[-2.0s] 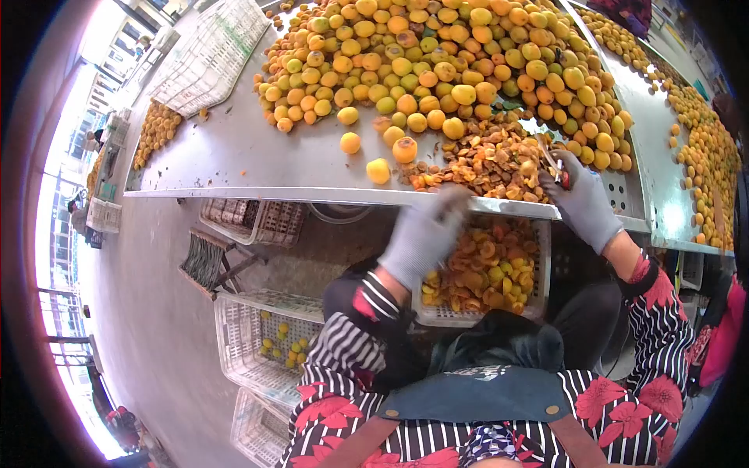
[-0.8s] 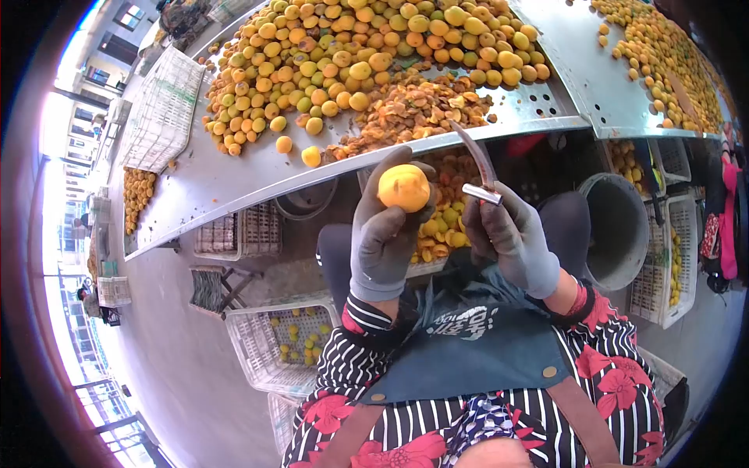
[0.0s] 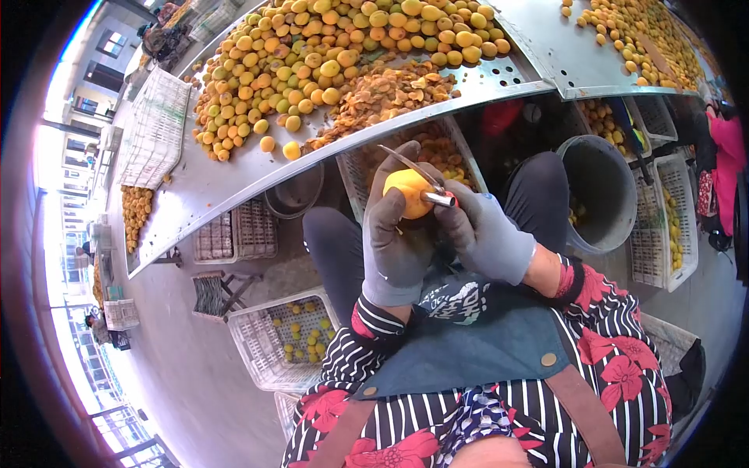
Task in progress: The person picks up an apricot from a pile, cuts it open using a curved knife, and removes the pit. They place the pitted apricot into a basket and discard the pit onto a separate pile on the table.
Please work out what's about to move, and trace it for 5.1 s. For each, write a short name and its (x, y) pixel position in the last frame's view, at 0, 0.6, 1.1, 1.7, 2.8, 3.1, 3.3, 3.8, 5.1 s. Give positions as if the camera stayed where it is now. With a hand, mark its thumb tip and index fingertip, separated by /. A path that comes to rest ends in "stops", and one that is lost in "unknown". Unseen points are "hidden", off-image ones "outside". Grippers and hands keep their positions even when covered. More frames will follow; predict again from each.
curved knife with red handle: (439, 193) (417, 214) (433, 216) (441, 222) (452, 230) (458, 229) (458, 234) (463, 238) (465, 249)
orange apricot: (408, 193) (389, 215) (390, 200) (407, 212) (422, 223) (432, 221) (431, 223) (434, 226) (436, 232)
left hand: (392, 191)/(411, 148) (380, 225)/(395, 147) (362, 198)/(394, 158) (384, 209)/(405, 157) (437, 227)/(380, 155) (423, 233)/(416, 164) (408, 218)/(420, 157) (442, 233)/(410, 166) (463, 267)/(427, 169)
right hand: (436, 210)/(432, 200) (429, 224)/(425, 261) (438, 236)/(442, 235) (442, 239)/(447, 227) (455, 245)/(458, 240) (457, 250)/(454, 243) (460, 249)/(458, 237) (457, 257)/(456, 249) (458, 267)/(458, 258)

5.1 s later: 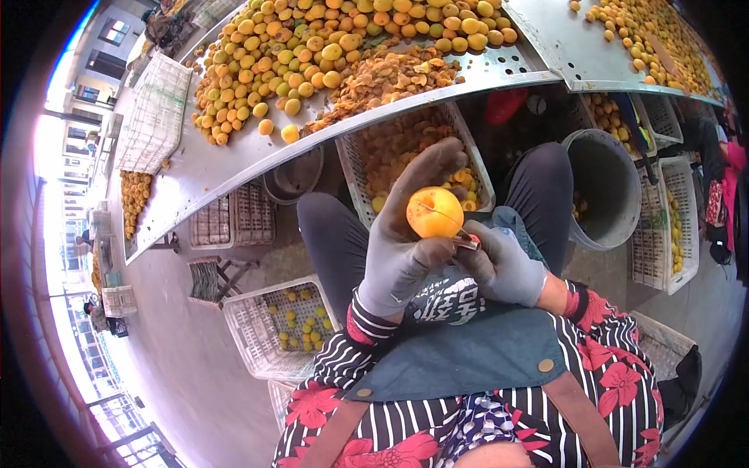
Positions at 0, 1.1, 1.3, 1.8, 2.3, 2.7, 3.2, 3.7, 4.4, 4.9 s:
curved knife with red handle: (465, 236) (465, 223) (476, 243) (466, 232) (458, 233) (441, 242) (436, 252) (437, 178) (511, 103) (518, 104)
orange apricot: (434, 213) (456, 237) (457, 233) (459, 235) (457, 226) (434, 225) (427, 234) (411, 182) (417, 192) (426, 194)
left hand: (463, 253)/(426, 148) (470, 260)/(427, 138) (465, 240)/(422, 155) (474, 236)/(451, 180) (465, 225)/(449, 185) (414, 205)/(444, 193) (407, 213)/(436, 207) (396, 172)/(397, 156) (420, 188)/(419, 171) (447, 203)/(429, 173)
right hand: (457, 255)/(458, 246) (456, 264)/(452, 192) (455, 266)/(458, 217) (455, 269)/(460, 215) (443, 259)/(457, 218) (434, 250)/(445, 220) (438, 253)/(436, 228) (415, 201)/(424, 184) (506, 100)/(483, 141) (514, 93)/(485, 141)

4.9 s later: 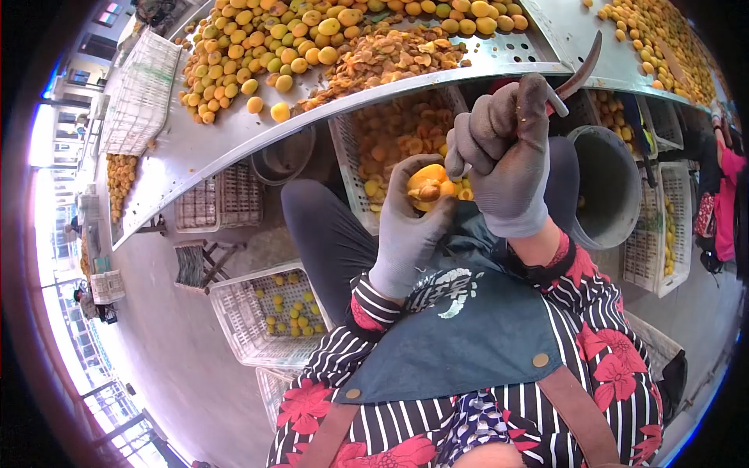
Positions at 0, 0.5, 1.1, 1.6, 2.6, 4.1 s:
curved knife with red handle: (550, 99) (517, 110) (488, 35) outside outside (425, 14)
orange apricot: (431, 186) (425, 184) (424, 140) (407, 67) (395, 67) hidden
left hand: (454, 197)/(435, 163) (446, 188)/(421, 157) (444, 150)/(430, 118) (424, 72)/(415, 56) (409, 71)/(404, 64) (408, 73)/(396, 48)
right hand: (549, 87)/(507, 136) (495, 92)/(469, 149) (477, 27)/(464, 68) outside/(437, 26) outside/(410, 22) (405, 3)/(402, 31)

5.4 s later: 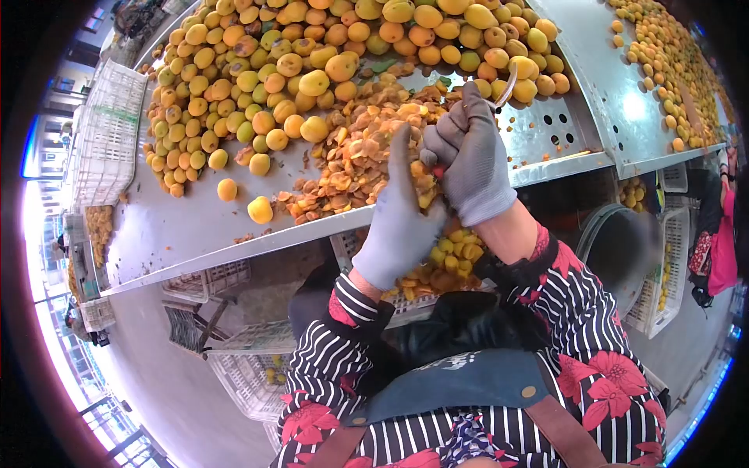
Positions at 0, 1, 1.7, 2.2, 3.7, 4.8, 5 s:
curved knife with red handle: (487, 110) (490, 105) (498, 104) (481, 113) (442, 116) (381, 150) (389, 156)
orange apricot: (423, 185) (413, 169) (416, 175) (427, 183) (430, 253) hidden hidden
yellow-green apricot: (260, 211) (260, 211) (260, 211) (260, 211) (260, 211) (293, 184) (340, 181)
left hand: (437, 195)/(404, 132) (421, 179)/(408, 149) (437, 176)/(427, 161) (441, 180)/(423, 166) (432, 259)/(430, 234) (320, 191)/(302, 156) (360, 197)/(346, 145)
right hand: (476, 85)/(471, 127) (484, 75)/(467, 120) (489, 72)/(472, 122) (496, 75)/(476, 110) (420, 122)/(421, 119) (385, 166)/(382, 188) (392, 170)/(386, 186)

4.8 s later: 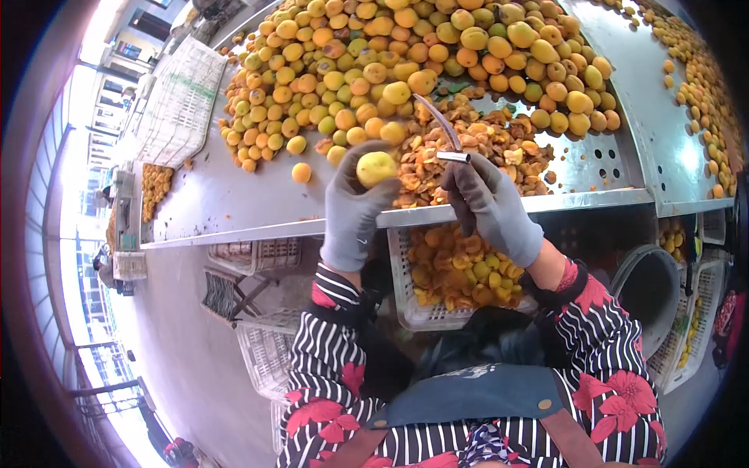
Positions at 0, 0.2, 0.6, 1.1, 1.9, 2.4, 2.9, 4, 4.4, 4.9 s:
curved knife with red handle: (454, 154) (460, 161) (445, 175) (443, 185) (444, 169) (446, 172) (443, 179) (447, 174) (438, 185) (441, 185)
yellow-green apricot: (377, 170) (418, 172) (418, 171) (417, 176) (402, 157) (410, 153) (409, 157) (418, 148) (398, 162) (404, 168)
left hand: (398, 181)/(386, 150) (432, 189)/(426, 147) (434, 189)/(430, 152) (428, 196)/(424, 159) (388, 161)/(410, 138) (397, 159)/(416, 138) (392, 156)/(415, 137) (364, 154)/(417, 123) (383, 154)/(408, 131) (413, 167)/(393, 129)
right hand: (456, 168)/(450, 187) (461, 171)/(454, 186) (444, 185)/(448, 183) (437, 190)/(452, 192) (444, 174)/(450, 192) (443, 186)/(452, 179) (439, 194)/(448, 184) (450, 179)/(452, 189) (433, 198)/(443, 188) (434, 197)/(441, 201)

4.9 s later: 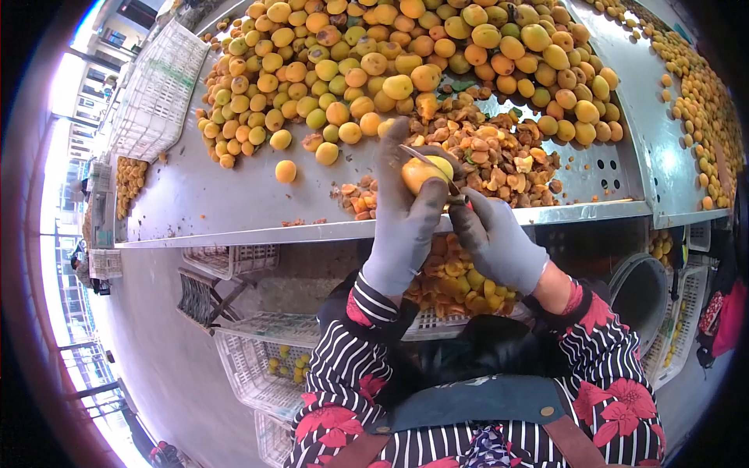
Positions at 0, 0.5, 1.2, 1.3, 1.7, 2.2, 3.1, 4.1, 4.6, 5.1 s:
curved knife with red handle: (456, 193) (452, 205) (450, 205) (451, 204) (450, 206) (449, 209) (463, 199) (502, 186) (483, 205) (484, 227)
yellow-green apricot: (427, 175) (419, 182) (414, 186) (413, 184) (417, 187) (411, 189) (414, 170) (488, 212) (475, 216) (474, 228)
left hand: (435, 174)/(407, 127) (430, 178)/(399, 125) (399, 177)/(402, 131) (421, 184)/(394, 126) (424, 186)/(396, 123) (433, 198)/(358, 115) (432, 175)/(369, 128) (490, 241)/(477, 170) (441, 200)/(463, 166) (449, 219)/(451, 172)
right hand: (451, 208)/(454, 211) (451, 221)/(456, 210) (449, 220)/(454, 214) (451, 219)/(456, 214) (449, 225)/(456, 220) (447, 223)/(456, 219) (459, 214)/(470, 215) (473, 213)/(473, 197) (452, 216)/(472, 210) (456, 237)/(479, 235)

